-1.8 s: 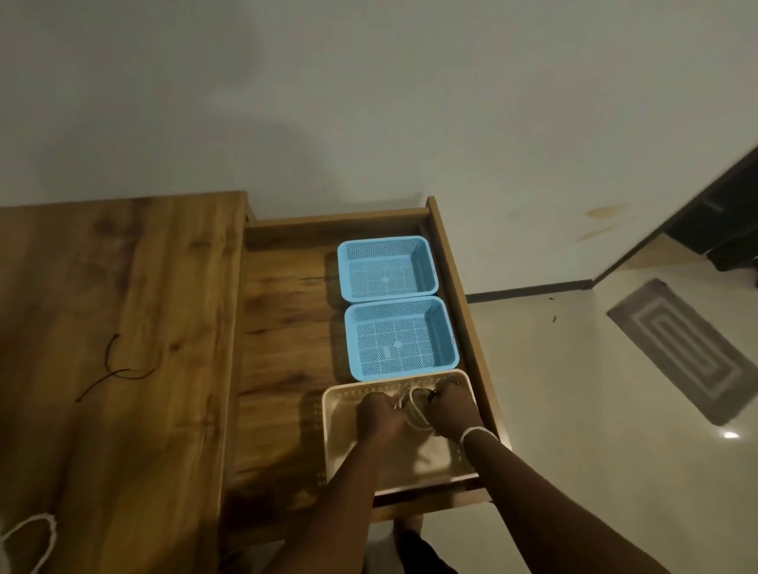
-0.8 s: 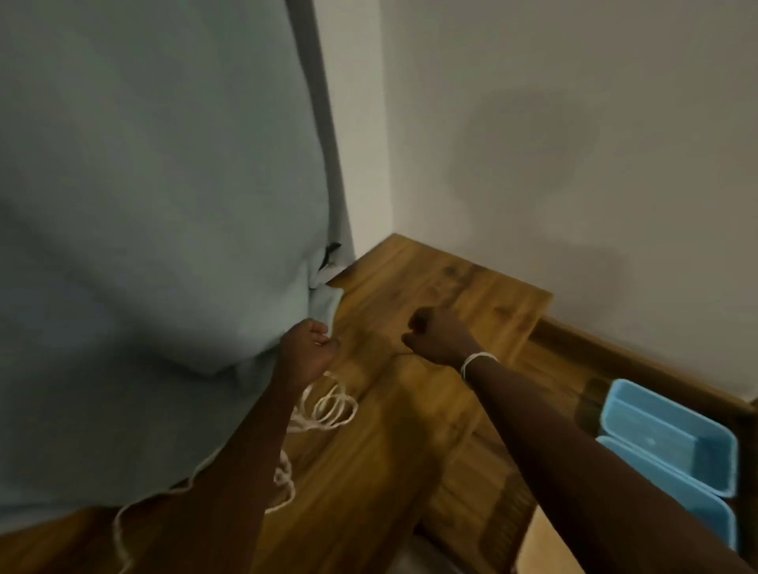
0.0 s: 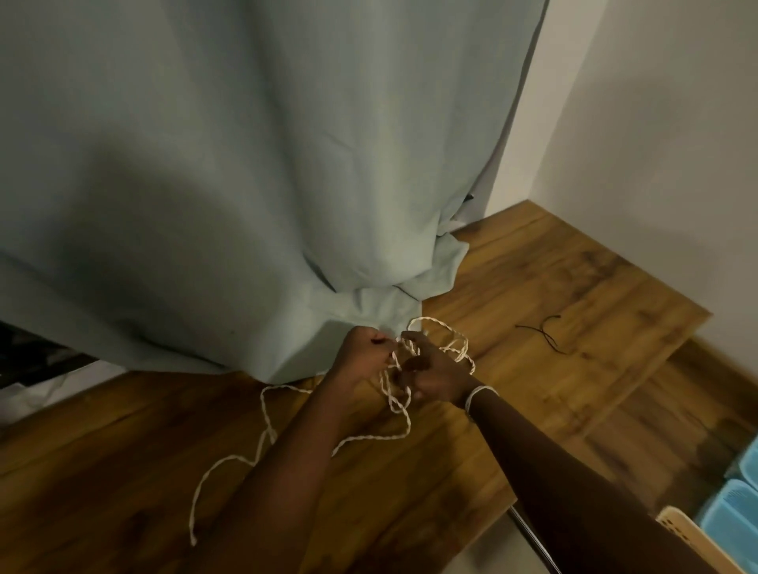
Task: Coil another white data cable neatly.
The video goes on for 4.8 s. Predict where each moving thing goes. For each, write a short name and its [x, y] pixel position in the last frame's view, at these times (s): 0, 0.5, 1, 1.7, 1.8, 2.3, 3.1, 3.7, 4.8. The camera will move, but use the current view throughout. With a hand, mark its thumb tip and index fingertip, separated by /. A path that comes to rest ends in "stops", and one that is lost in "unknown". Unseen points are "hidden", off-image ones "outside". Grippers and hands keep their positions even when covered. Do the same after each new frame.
white twisted data cable: [398, 373] [426, 332] [418, 310] [460, 226] [467, 226] [458, 276] [498, 195] [533, 121] [547, 144]
left hand: [395, 344]/[396, 347] [371, 360]/[372, 345] [413, 293]/[404, 305] [407, 298]/[401, 299] [390, 305]/[385, 302] [410, 241]/[418, 263] [462, 240]/[446, 242] [531, 41]/[565, 1] outside
right hand: [400, 377]/[399, 340] [456, 295]/[448, 295] [457, 295]/[460, 262] [597, 112]/[598, 158] [628, 105]/[627, 148] [563, 210]/[544, 225] [593, 149]/[573, 162] [620, 166]/[598, 168] [561, 162]/[550, 183]

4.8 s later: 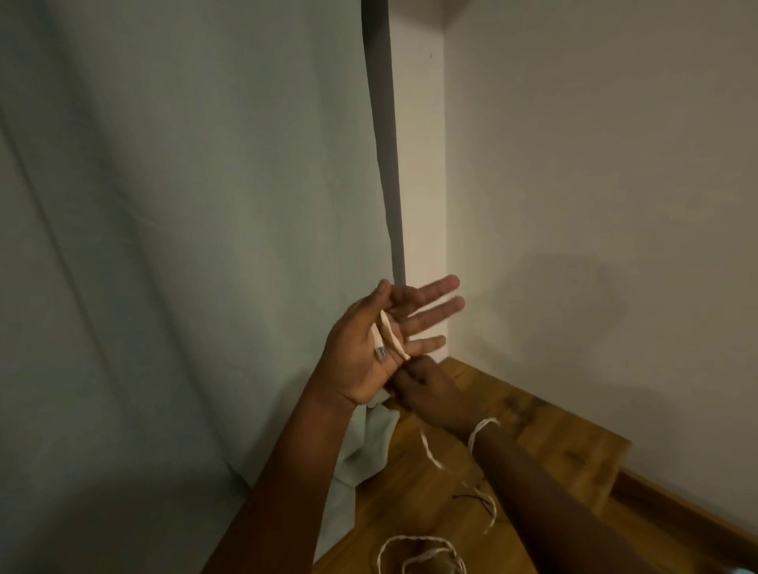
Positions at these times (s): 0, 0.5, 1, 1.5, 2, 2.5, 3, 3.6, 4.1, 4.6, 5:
white twisted data cable: [396, 341] [395, 350] [375, 351] [399, 342] [348, 328] [359, 342] [298, 350] [217, 324] [195, 323] [172, 322] [272, 319]
loose white twisted cable: [420, 551] [420, 551] [420, 551] [420, 551] [371, 513] [432, 536] [404, 572] [392, 540] [380, 561] outside outside
left hand: [394, 286]/[433, 305] [389, 329]/[396, 387] [383, 286]/[404, 294] [395, 309]/[390, 350] [379, 330]/[369, 357] [319, 323]/[326, 350] [261, 344]/[271, 348] [177, 305]/[171, 319] unknown
right hand: [385, 365]/[378, 383] [413, 337]/[409, 339] [375, 402]/[387, 415] [407, 341]/[402, 339] [381, 385]/[380, 395] [379, 451]/[382, 432] [387, 505]/[387, 506] [400, 513]/[402, 550] unknown

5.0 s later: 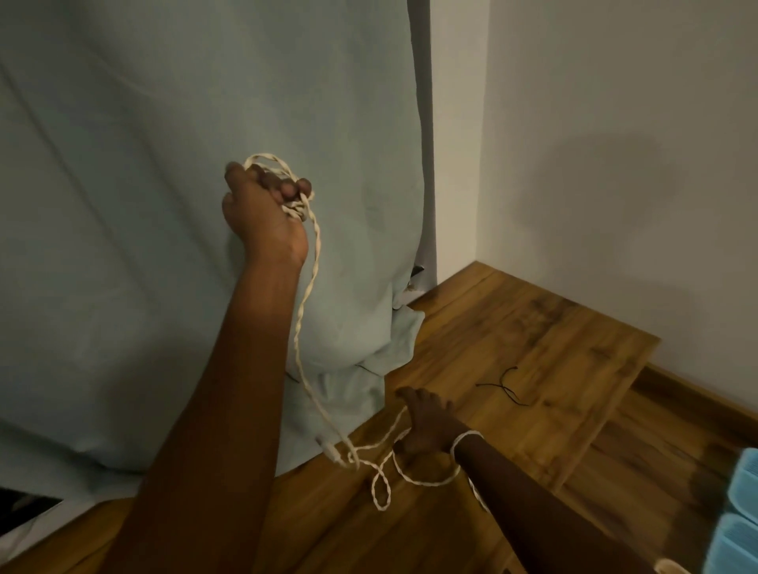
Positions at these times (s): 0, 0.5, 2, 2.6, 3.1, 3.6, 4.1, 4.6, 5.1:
white twisted data cable: [294, 201] [330, 195] [443, 254] [470, 265] [426, 267] [430, 295] [434, 314] [437, 289] [472, 304]
loose white twisted cable: [403, 467] [430, 455] stops
left hand: [248, 163]/[267, 182] [285, 165]/[307, 180] [433, 207]/[445, 255] [505, 265]/[491, 293] [459, 270]/[448, 277] [428, 266]/[453, 296] [432, 273]/[435, 310] [412, 270]/[456, 301] [462, 262]/[493, 287]
right hand: [392, 448]/[395, 389] [415, 394]/[401, 367] [438, 235]/[430, 247] [457, 330]/[455, 355] [473, 295]/[466, 300] [444, 281]/[424, 242] [453, 269]/[435, 259] [460, 264]/[441, 274] [494, 246]/[485, 276]

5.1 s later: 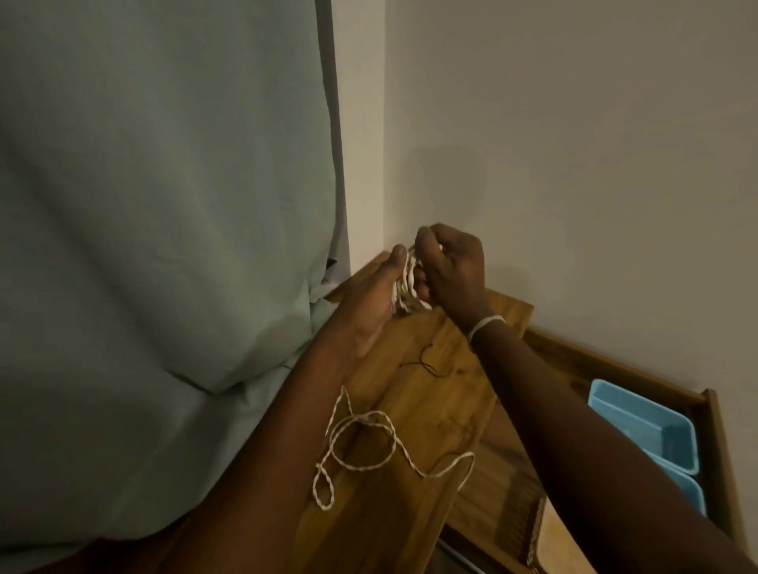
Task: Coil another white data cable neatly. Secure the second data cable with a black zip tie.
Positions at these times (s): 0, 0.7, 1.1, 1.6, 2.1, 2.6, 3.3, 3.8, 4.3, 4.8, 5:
white twisted data cable: [410, 284] [393, 295] [399, 298] [391, 298] [396, 291] [397, 261] [429, 260] [439, 259] [437, 259] [430, 257] [422, 259]
black zip tie: [416, 363] [416, 363] [416, 360] [425, 354] [428, 333] [416, 308] [421, 273] [424, 246] hidden hidden hidden
left hand: [399, 245]/[427, 267] [378, 274]/[389, 288] [381, 277]/[394, 293] [374, 278]/[385, 297] [377, 266]/[389, 283] [377, 248]/[382, 252] [426, 246]/[421, 255] [419, 237]/[428, 258] [422, 237]/[418, 239] [408, 238]/[404, 243] [393, 238]/[392, 241]
right hand: [424, 228]/[421, 257] [447, 375]/[446, 373] [435, 363]/[437, 370] [437, 361]/[438, 361] [443, 312]/[437, 317] [406, 277]/[399, 279] [415, 276]/[411, 277] [429, 270]/[427, 259] [425, 266]/[426, 256] [416, 267]/[415, 257] [413, 266]/[419, 259]

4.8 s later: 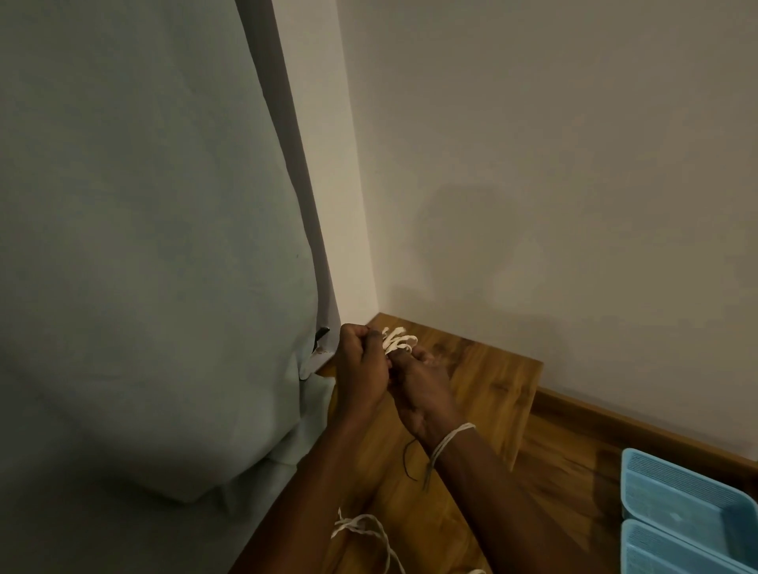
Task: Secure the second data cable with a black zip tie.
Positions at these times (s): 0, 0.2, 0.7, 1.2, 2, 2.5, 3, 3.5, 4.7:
white twisted data cable: [398, 342] [389, 345] [395, 344] [398, 343] [407, 379] [408, 374] [406, 370] [395, 368] [396, 365]
black zip tie: hidden hidden [415, 345] [418, 344] [392, 338] [411, 332] [412, 332] [399, 332] [398, 328]
left hand: [370, 326]/[368, 329] [355, 326]/[354, 330] [368, 327]/[369, 329] [368, 329]/[369, 332] [390, 339]/[396, 343] [402, 338]/[407, 335] [405, 332]/[408, 329] [394, 329]/[398, 328] [392, 325]/[394, 322]
right hand: [383, 356]/[383, 342] [378, 356]/[387, 345] [390, 353]/[411, 334] [406, 348]/[410, 330] [400, 337]/[393, 329] [419, 336]/[411, 330] [419, 332]/[411, 330] [406, 333]/[399, 329] [406, 328]/[398, 325]

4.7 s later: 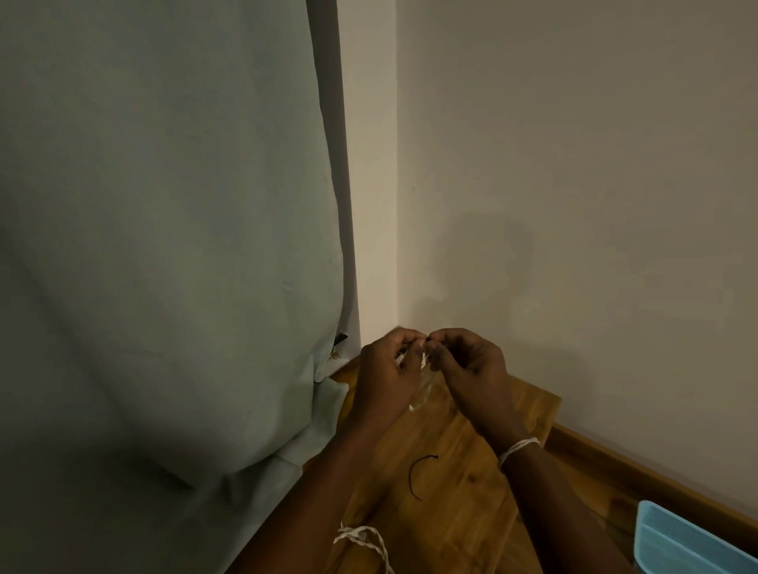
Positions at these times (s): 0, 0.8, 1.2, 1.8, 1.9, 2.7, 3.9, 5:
white twisted data cable: [420, 379] [427, 383] [432, 388] [436, 390] [436, 391] [445, 379] [443, 417] [439, 405]
black zip tie: [426, 342] [427, 340] [432, 341] [440, 347] [440, 347] [459, 354] [447, 369] [439, 361]
left hand: [421, 338]/[423, 336] [422, 338]/[431, 339] [427, 340]/[434, 338] [433, 342]/[438, 337] [434, 345]/[437, 339] [463, 366]/[466, 340] [442, 368]/[446, 368] [438, 362]/[443, 360]
right hand: [434, 344]/[427, 339] [436, 347]/[431, 336] [439, 346]/[434, 335] [446, 349]/[439, 344] [446, 350]/[439, 348] [464, 348]/[453, 355] [457, 359]/[453, 364] [447, 355]/[440, 357]

